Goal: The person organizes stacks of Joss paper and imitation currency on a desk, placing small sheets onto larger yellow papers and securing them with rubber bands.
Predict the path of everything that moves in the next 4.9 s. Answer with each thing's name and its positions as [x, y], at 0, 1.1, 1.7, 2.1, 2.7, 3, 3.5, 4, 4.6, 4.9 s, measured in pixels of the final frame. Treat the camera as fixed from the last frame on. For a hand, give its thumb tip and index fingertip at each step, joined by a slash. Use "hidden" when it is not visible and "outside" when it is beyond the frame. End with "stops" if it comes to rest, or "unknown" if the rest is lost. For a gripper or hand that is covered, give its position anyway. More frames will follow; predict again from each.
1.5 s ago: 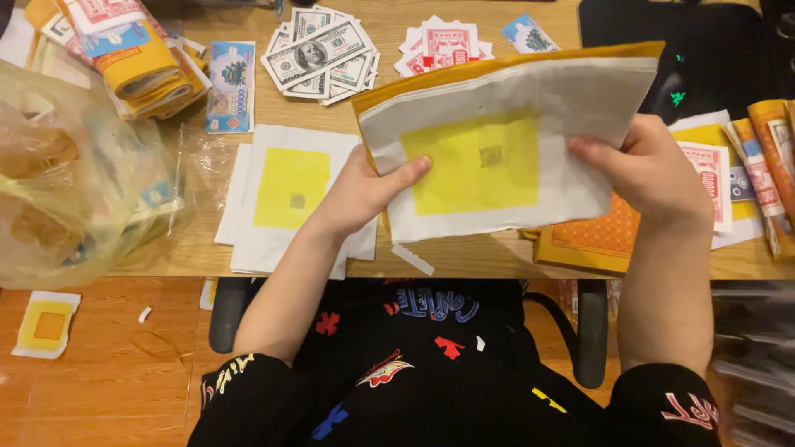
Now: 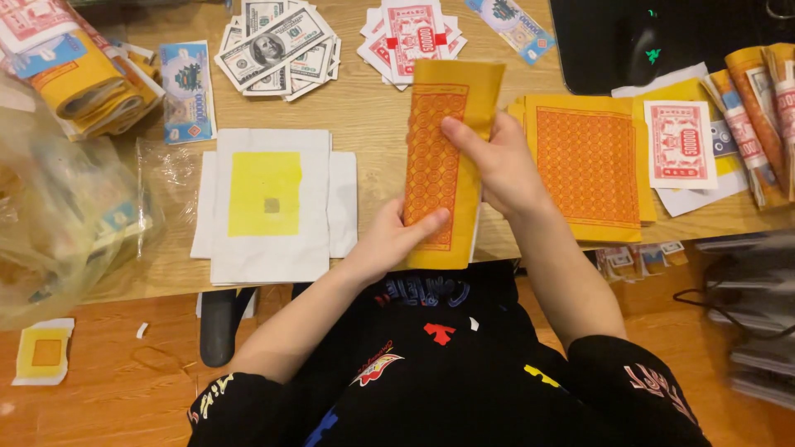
orange and white joss paper stack: [447, 164] [319, 129] [370, 96] [384, 103] [482, 103] [515, 117] [507, 100] [447, 93] [276, 104] [281, 111]
blue imitation banknote: [509, 24] [495, 19] [405, 106] [398, 119] [481, 123] [512, 138] [505, 119] [448, 111] [273, 105] [277, 114]
imitation hundred-dollar bill: [271, 47] [271, 47] [271, 47] [271, 47] [271, 47] [279, 39] [322, 30] hidden hidden hidden
left hand: [452, 212]/[449, 198] [322, 138]/[321, 125] [372, 107]/[364, 79] [384, 117]/[377, 88] [371, 103]/[372, 65] [270, 94]/[274, 41] [299, 31]/[308, 30] [404, 110]/[419, 89] [279, 113]/[269, 91] [283, 121]/[275, 100]
right hand: [432, 124]/[437, 113] [492, 14]/[494, 17] [426, 100]/[418, 107] [414, 115]/[420, 122] [480, 109]/[484, 87] [517, 119]/[516, 94] [513, 101]/[508, 66] [450, 91]/[457, 64] [403, 32]/[409, 30] [391, 60]/[410, 21]

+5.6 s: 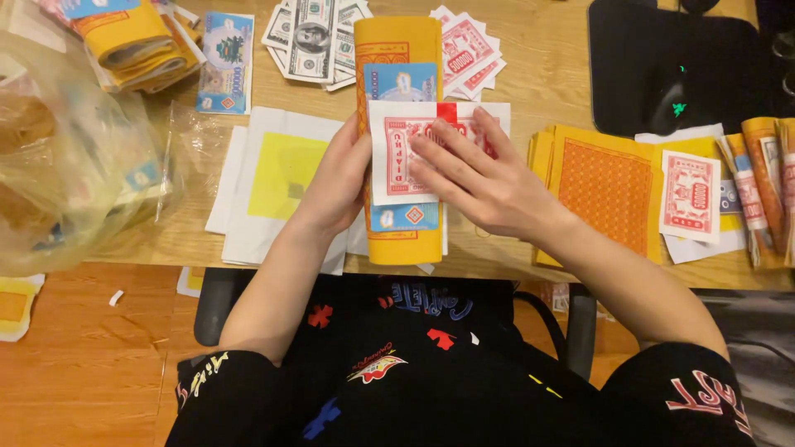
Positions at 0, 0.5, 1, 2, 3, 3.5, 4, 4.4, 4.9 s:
orange and white joss paper stack: [402, 140] [404, 146] [444, 158] [376, 147] [434, 188] [451, 214] [485, 208] [480, 154] [510, 171]
blue imitation banknote: [401, 89] [404, 91] [446, 145] [369, 107] [436, 154] [451, 177] [491, 188] [463, 141] [504, 106]
red and white joss note: [439, 151] [441, 157] [446, 187] [388, 165] [435, 203] [449, 227] [474, 224] [506, 193] [509, 161]
left hand: [389, 127]/[406, 105] [399, 137]/[408, 111] [438, 175]/[433, 130] [364, 144]/[364, 110] [425, 180]/[434, 153] [442, 197]/[454, 170] [476, 213]/[456, 182] [512, 186]/[492, 187] [431, 172]/[462, 140]
right hand: [436, 183]/[413, 163] [449, 199]/[427, 178] [487, 170]/[480, 150] [461, 209]/[455, 195] [475, 185]/[473, 180] [505, 196]/[490, 185] [483, 204]/[496, 186] [497, 177]/[500, 181] [504, 173]/[529, 165]

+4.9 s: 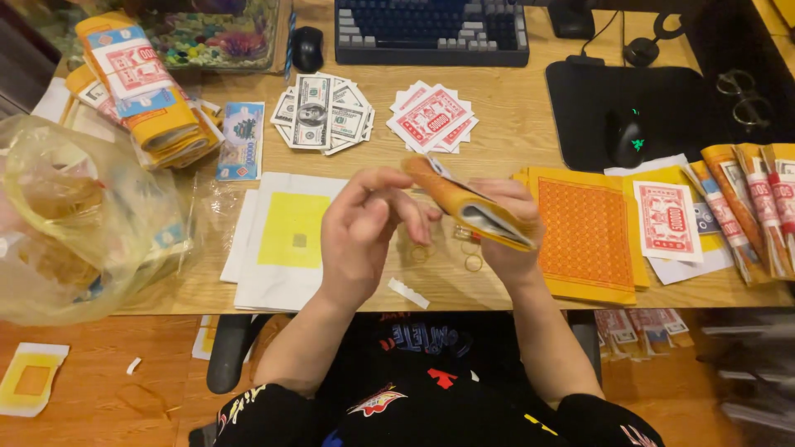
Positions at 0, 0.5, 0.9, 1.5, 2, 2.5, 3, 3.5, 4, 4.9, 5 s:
orange and white joss paper stack: [470, 205] [474, 159] [467, 153] [525, 190] [695, 203] outside hidden hidden hidden hidden hidden
blue imitation banknote: [455, 153] [486, 118] [477, 115] [535, 164] hidden hidden hidden hidden hidden hidden hidden
red and white joss note: [472, 198] [469, 170] [458, 167] [533, 210] hidden hidden hidden hidden hidden hidden hidden
rubber band: hidden [465, 173] [457, 171] [530, 212] hidden hidden hidden hidden hidden hidden hidden
white joss paper with yellow square: [292, 240] [292, 240] [292, 240] [292, 240] [292, 240] [292, 240] [292, 240] [296, 234] [298, 230] [492, 205] [484, 211]
orange patterned joss paper: [580, 233] [580, 233] [580, 233] [580, 233] [580, 233] [580, 233] [580, 233] [575, 228] [586, 228] [571, 224] [557, 225]
left hand: [387, 205]/[413, 180] [428, 188]/[421, 142] [420, 182]/[409, 146] [449, 207]/[454, 184] [381, 197]/[389, 198] [329, 193]/[339, 192] [277, 204]/[272, 194] [296, 231]/[256, 200] [270, 219]/[265, 207] [440, 173]/[438, 155] [435, 172]/[434, 172]
right hand: [465, 207]/[484, 198] [502, 161]/[499, 155] [479, 171]/[474, 164] [522, 219]/[536, 194] outside [779, 183]/outside [636, 206]/[635, 217] [585, 215]/[622, 227] [618, 212]/[630, 208] [556, 191]/[575, 144] [545, 197]/[558, 152]

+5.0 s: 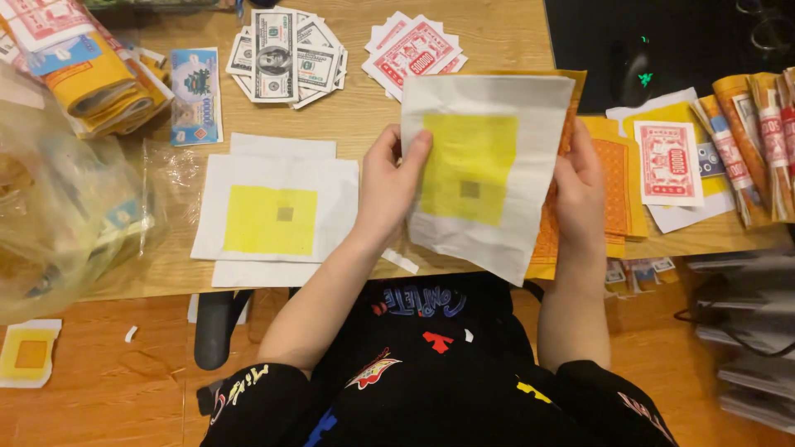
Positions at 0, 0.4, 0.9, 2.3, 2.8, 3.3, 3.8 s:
white joss paper with yellow square: [478, 174] [473, 169] [473, 163] [459, 168] [493, 180] [530, 193] hidden
orange patterned joss paper: [559, 186] [550, 176] [559, 151] [455, 92] [466, 222] [468, 216] [493, 174]
left hand: [423, 133]/[422, 131] [422, 132]/[419, 150] [420, 128]/[416, 147] [394, 174]/[399, 161] [378, 223]/[409, 224] [457, 207]/[472, 186] [471, 209]/[476, 193]
right hand: [546, 154]/[563, 102] [545, 152]/[545, 110] [516, 155]/[531, 115] [519, 172]/[521, 136] [535, 198]/[518, 201] [522, 127]/[486, 105] [500, 138]/[505, 120]

